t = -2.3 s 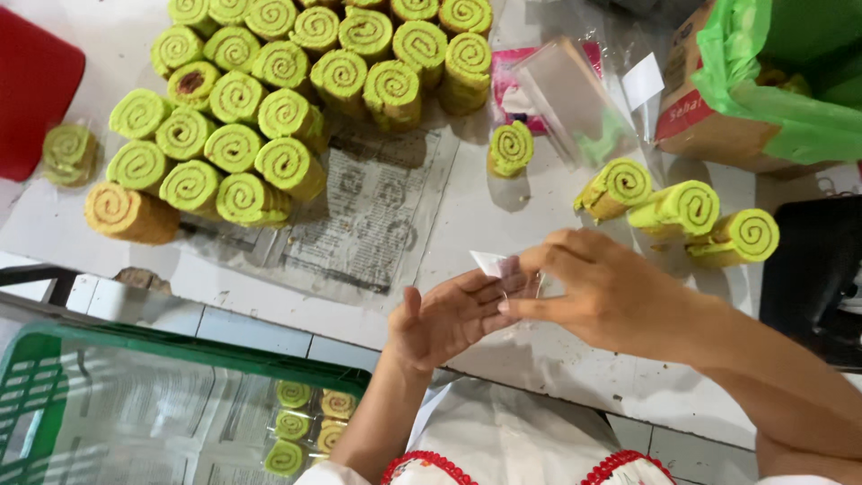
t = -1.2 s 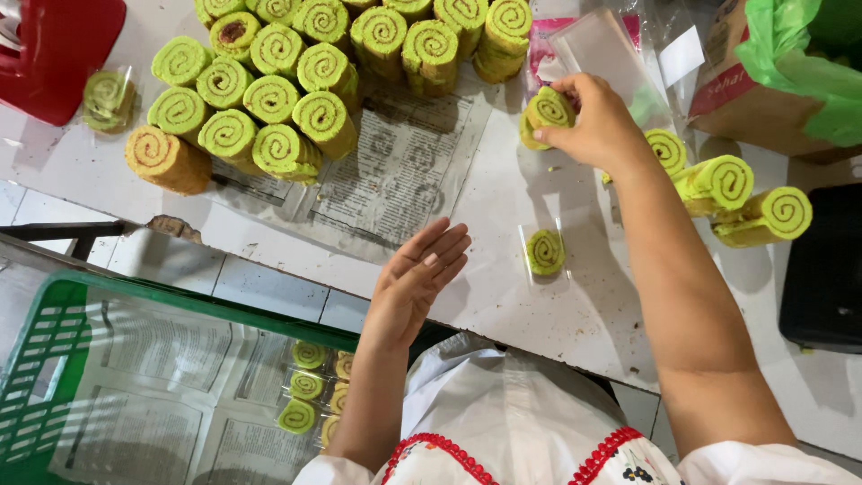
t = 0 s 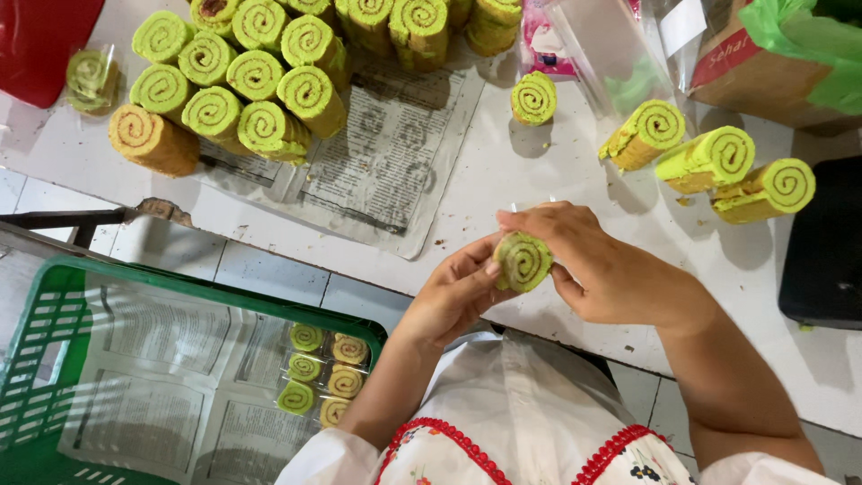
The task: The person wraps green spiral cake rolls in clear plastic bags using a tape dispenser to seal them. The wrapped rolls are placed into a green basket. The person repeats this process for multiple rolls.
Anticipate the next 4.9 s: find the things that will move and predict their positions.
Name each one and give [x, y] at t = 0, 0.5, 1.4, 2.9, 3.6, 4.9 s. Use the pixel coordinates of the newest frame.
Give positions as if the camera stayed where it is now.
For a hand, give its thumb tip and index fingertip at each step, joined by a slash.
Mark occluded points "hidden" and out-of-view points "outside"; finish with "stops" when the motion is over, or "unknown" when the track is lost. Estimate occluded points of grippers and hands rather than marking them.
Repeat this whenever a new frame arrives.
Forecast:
green spiral cake slice: [521, 260] [516, 257] [533, 253] [541, 252] [539, 256] [572, 255]
clear plastic wrapper: [519, 263] [522, 257] [530, 265] [543, 255] [545, 261] [565, 257]
left hand: [497, 265]/[525, 233] [501, 252]/[499, 214] [528, 269]/[519, 221] [547, 261]/[537, 243] [539, 259]/[537, 249] [551, 255]/[548, 248]
right hand: [557, 267]/[506, 220] [581, 242]/[607, 168] [526, 308]/[532, 287] [559, 257]/[570, 243] [582, 252]/[573, 228] outside

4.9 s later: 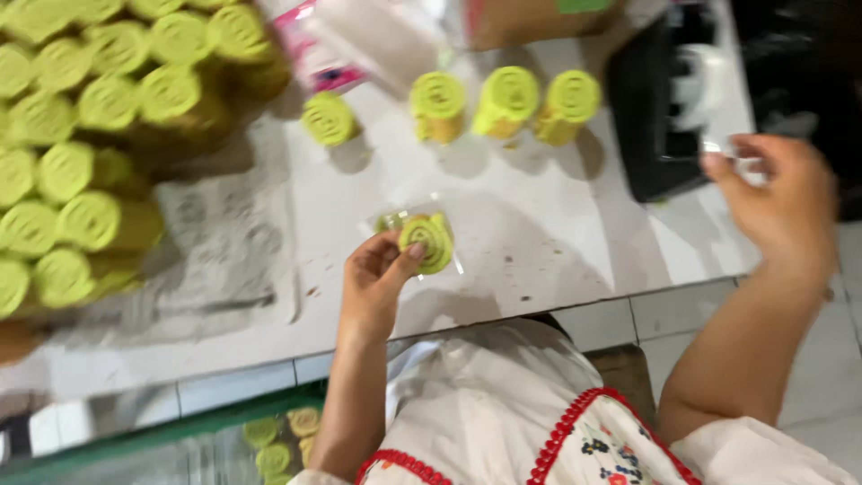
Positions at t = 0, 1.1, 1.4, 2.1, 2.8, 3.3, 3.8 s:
green spiral cake slice: [426, 244] [457, 241] [437, 246] [428, 268] [421, 272] [420, 279] [387, 226]
clear plastic wrapper: [432, 244] [459, 235] [439, 240] [432, 263] [425, 267] [423, 278] [388, 224]
piece of clear tape: [714, 148] [727, 195] [610, 207] [479, 262] [455, 260] hidden hidden
left hand: [419, 248]/[414, 243] [450, 246]/[442, 234] [437, 247]/[426, 239] [433, 267]/[427, 265] [429, 272]/[423, 261] [421, 280]/[421, 266] [382, 238]/[349, 217]
right hand: [712, 160]/[734, 142] [730, 199]/[735, 194] [612, 210]/[633, 133] [487, 264]/[452, 186] [459, 257]/[443, 184] [468, 276]/[416, 199] [408, 225]/[422, 217]

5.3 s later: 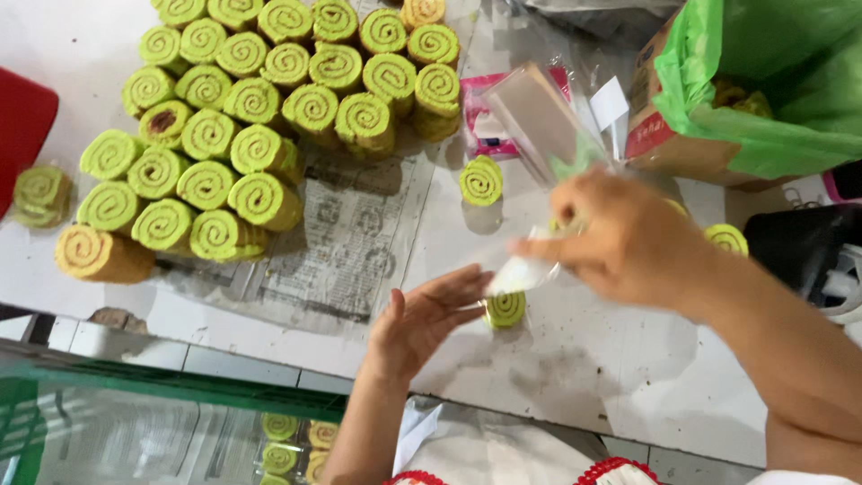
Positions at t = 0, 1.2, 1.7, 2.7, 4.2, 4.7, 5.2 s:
green spiral cake slice: [481, 181] [481, 181] [481, 181] [473, 307] [455, 332] [474, 340] [484, 362]
clear plastic wrapper: [523, 269] [540, 217] [479, 296] [422, 328] [463, 330] [477, 351] [491, 364]
left hand: [394, 292]/[478, 270] [352, 277]/[335, 255] [409, 343]/[439, 274] [429, 347]/[442, 282] [448, 337]/[436, 305] [477, 350]/[454, 293] [467, 365]/[449, 297]
right hand: [560, 248]/[514, 246] [570, 211]/[565, 199] [506, 285]/[498, 276] [508, 294]/[452, 319] [537, 325]/[539, 343] [487, 409]/[486, 378] [517, 363]/[501, 299]

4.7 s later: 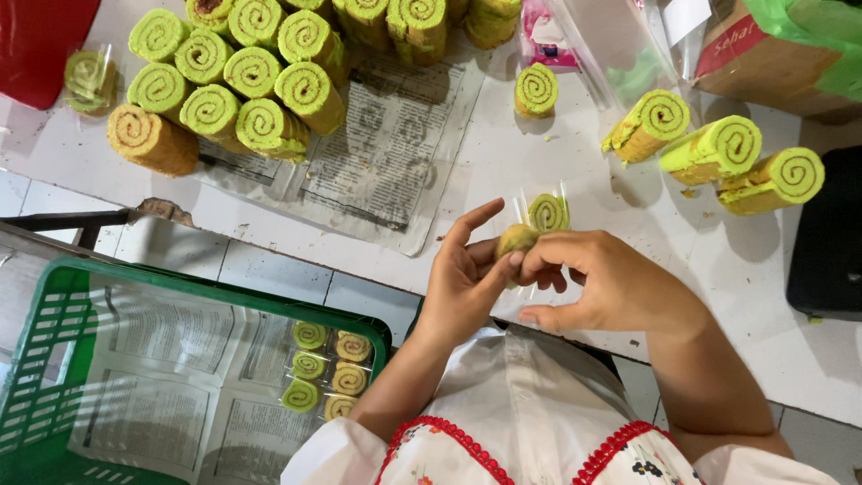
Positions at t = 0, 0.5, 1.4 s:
green spiral cake slice: [517, 249] [525, 271] [523, 245]
clear plastic wrapper: [520, 259] [535, 269] [532, 251]
left hand: [520, 257]/[500, 202] [510, 269]/[495, 204] [516, 251]/[513, 233]
right hand: [526, 314]/[526, 286] [564, 267]/[552, 204] [567, 239]/[551, 219]

